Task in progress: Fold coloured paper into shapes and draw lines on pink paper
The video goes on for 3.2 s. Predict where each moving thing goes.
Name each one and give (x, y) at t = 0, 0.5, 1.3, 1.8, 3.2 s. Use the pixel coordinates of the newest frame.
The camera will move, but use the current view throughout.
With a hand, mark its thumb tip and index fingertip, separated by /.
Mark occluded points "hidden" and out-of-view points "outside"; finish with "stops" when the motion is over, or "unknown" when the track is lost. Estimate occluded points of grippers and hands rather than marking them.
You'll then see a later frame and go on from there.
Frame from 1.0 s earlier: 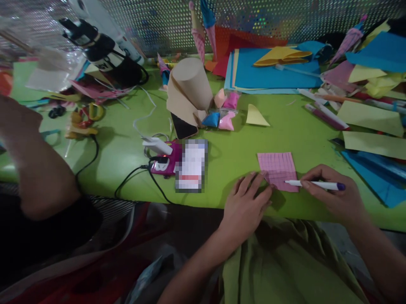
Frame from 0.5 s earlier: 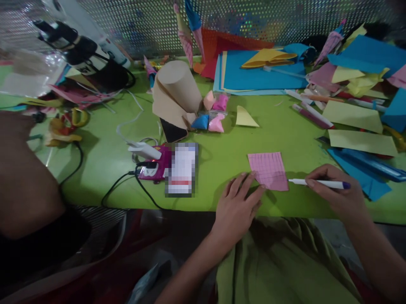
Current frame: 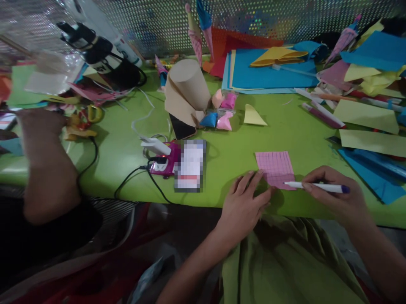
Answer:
white marker pen with purple end: (317, 187) (300, 186) (332, 187) (306, 189) hidden
left hand: (265, 201)/(273, 188) (265, 201)/(274, 188) (263, 200)/(275, 187) (266, 202)/(273, 191) (257, 186)/(264, 174)
right hand: (303, 183)/(305, 185) (288, 183)/(290, 186) (318, 183)/(320, 187) (293, 188)/(295, 190) unknown

